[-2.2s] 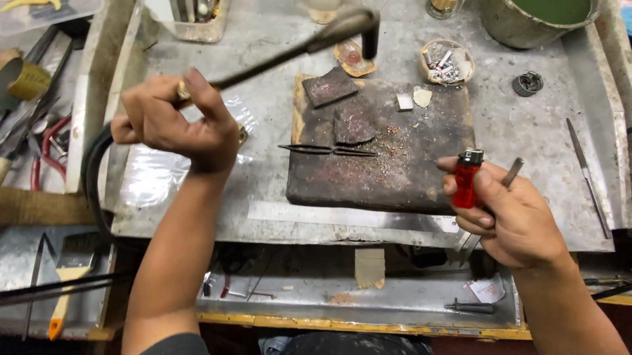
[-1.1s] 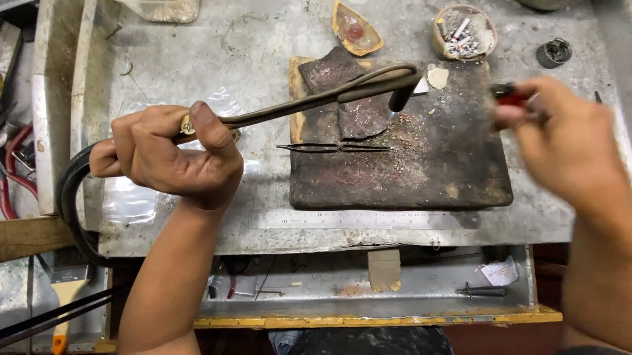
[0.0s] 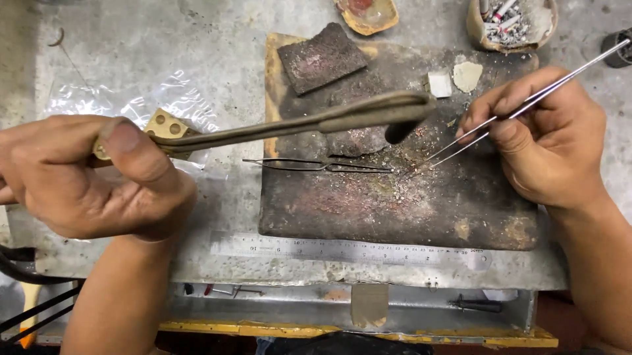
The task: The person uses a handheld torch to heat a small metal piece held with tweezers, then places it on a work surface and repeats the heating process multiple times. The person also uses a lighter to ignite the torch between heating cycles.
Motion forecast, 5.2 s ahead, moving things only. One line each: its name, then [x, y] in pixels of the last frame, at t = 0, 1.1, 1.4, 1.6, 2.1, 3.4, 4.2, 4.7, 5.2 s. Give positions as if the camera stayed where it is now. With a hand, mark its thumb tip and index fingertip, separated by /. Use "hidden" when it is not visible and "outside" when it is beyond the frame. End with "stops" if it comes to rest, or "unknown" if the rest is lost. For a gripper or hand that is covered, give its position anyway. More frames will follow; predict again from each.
brass gas torch with black hose: [212, 139] [219, 139] [233, 151] [234, 150] [234, 148] [231, 144] [207, 149] [212, 146] [211, 145]
long silver tweezers: [523, 105] [508, 78] [499, 79] [497, 82] [495, 80] [493, 79] [485, 81] stops
left hand: [106, 120]/[114, 145] [124, 127]/[117, 140] [151, 144]/[136, 145] [152, 142]/[136, 142] [149, 140]/[139, 141] [146, 129]/[160, 159] [121, 131]/[109, 178] [125, 130]/[120, 148] [89, 128]/[59, 185]
right hand: [497, 125]/[506, 108] [485, 87]/[503, 71] [492, 84]/[510, 68] [492, 89]/[508, 71] [486, 88]/[507, 70] [483, 87]/[504, 68] [477, 88]/[493, 69] stops

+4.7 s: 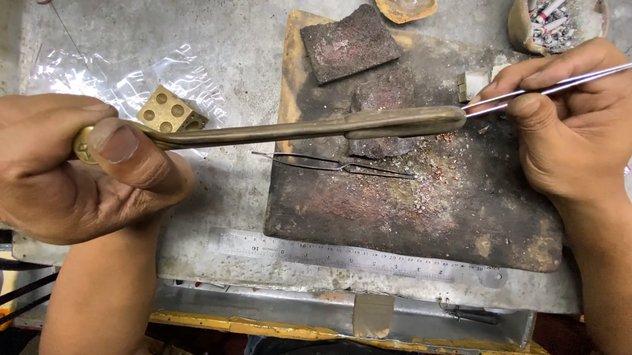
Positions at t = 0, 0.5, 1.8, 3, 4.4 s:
brass gas torch with black hose: [222, 136] [217, 132] [217, 132] [259, 166] [257, 167]
long silver tweezers: [531, 93] [532, 92] [533, 97] [544, 128] [537, 131]
left hand: [123, 111]/[117, 131] [81, 103]/[44, 166] [76, 101]/[51, 183] [163, 148]/[159, 171] [156, 144]/[148, 187]
right hand: [522, 99]/[545, 80] [522, 99]/[544, 79] [533, 105]/[550, 84] [542, 133]/[563, 111] [542, 132]/[557, 112]

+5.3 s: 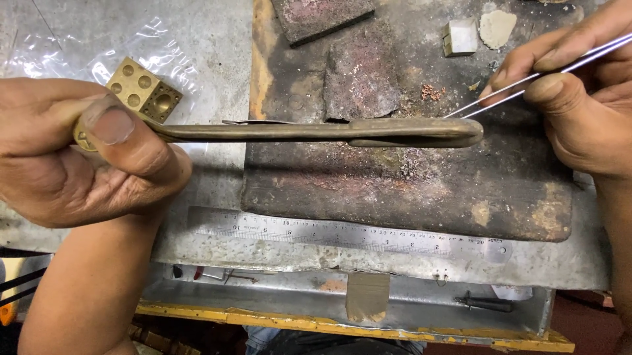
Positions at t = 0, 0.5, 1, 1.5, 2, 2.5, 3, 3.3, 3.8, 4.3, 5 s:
brass gas torch with black hose: [227, 133] [226, 133] [227, 132] [218, 115] [213, 93] [216, 112] [224, 119] [224, 123] stops
left hand: [105, 98]/[111, 153] [104, 102]/[114, 138] [104, 101]/[115, 143] [92, 87]/[112, 126] [85, 68]/[103, 92] [86, 76]/[109, 113] [92, 86]/[118, 123] [102, 91]/[121, 131] stops

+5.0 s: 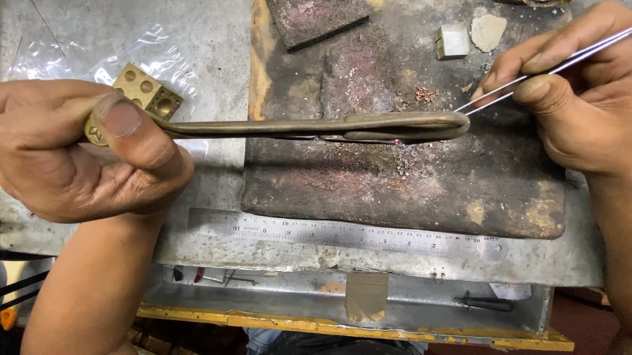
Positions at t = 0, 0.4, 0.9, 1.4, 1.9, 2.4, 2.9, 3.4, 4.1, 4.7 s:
brass gas torch with black hose: [227, 128] [228, 127] [225, 126] [188, 98] outside outside stops
long silver tweezers: [525, 79] [526, 77] [526, 76] [532, 70] [529, 48] [555, 61] [536, 75] [554, 65] [556, 64] [550, 66]
left hand: [109, 98]/[128, 138] [106, 97]/[128, 131] [99, 98]/[120, 131] [27, 86]/[70, 103] outside [157, 45]/[126, 38] [290, 152]/[279, 122] [291, 144]/[276, 135] [290, 145]/[280, 133] [291, 143]/[281, 133]
right hand: [527, 84]/[546, 58] [527, 84]/[547, 58] [526, 85]/[548, 59] [535, 76]/[556, 46] [558, 36]/[566, 19] [539, 78]/[545, 54] [517, 87]/[534, 67] [537, 77]/[550, 56] [531, 77]/[549, 54] [525, 80]/[542, 59]

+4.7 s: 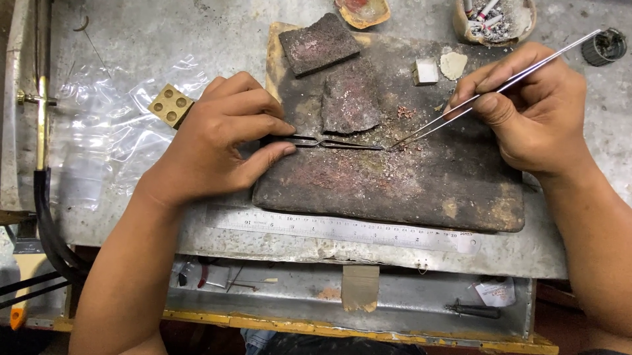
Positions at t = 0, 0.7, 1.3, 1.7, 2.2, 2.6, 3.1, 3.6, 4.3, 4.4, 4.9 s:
long silver tweezers: [495, 90] [493, 89] [498, 91] [499, 92] [499, 94] [498, 95] [498, 111] [498, 113] [502, 107] [504, 106] outside
left hand: [297, 146]/[289, 138] [300, 144]/[290, 140] [299, 144]/[291, 138] [300, 143]/[290, 139] [299, 143]/[291, 139] [300, 144]/[290, 140] [300, 143]/[290, 140] [298, 143]/[288, 141] [297, 142]/[289, 140] [297, 143]/[290, 140] [78, 15]/[70, 30]
right hand: [477, 100]/[490, 85] [477, 97]/[490, 83] [478, 100]/[496, 82] [475, 104]/[494, 85] [477, 103]/[497, 85] [475, 106]/[494, 87] [477, 118]/[500, 102] [477, 119]/[500, 103] [477, 113]/[495, 96] [479, 112]/[497, 95] outside

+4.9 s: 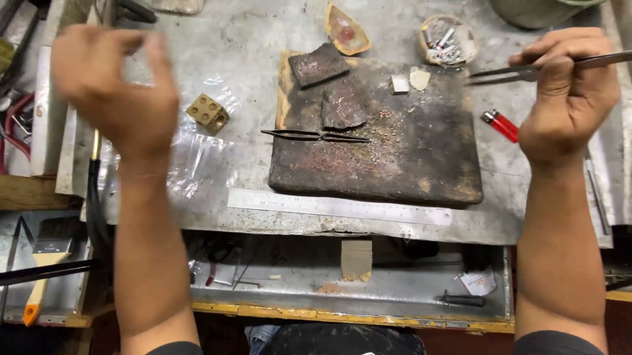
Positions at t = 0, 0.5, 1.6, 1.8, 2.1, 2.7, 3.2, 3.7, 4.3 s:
brass gas torch with black hose: [101, 94] [81, 75] [221, 88] [232, 98] [230, 102] [237, 100] [247, 93] [251, 95] [249, 87]
red lighter: [502, 125] [498, 126] [443, 182] [410, 168] [398, 144] [501, 127] stops
long silver tweezers: [553, 69] [547, 151] [468, 209] [437, 195] [429, 172] [542, 115] [457, 103] [454, 119] [450, 80]
left hand: [155, 42]/[148, 51] [87, 109]/[69, 114] [158, 81]/[167, 97] [176, 88]/[181, 100] [176, 90]/[178, 100] [178, 87]/[183, 104] [198, 75]/[198, 99] [201, 76]/[198, 101] [203, 70]/[200, 93]
right hand: [559, 51]/[539, 60] [510, 134]/[501, 116] [447, 178]/[438, 144] [419, 168]/[414, 146] [408, 146]/[405, 119] [596, 64]/[549, 87] [441, 114]/[451, 101] [430, 135]/[443, 122] [427, 89]/[445, 80]

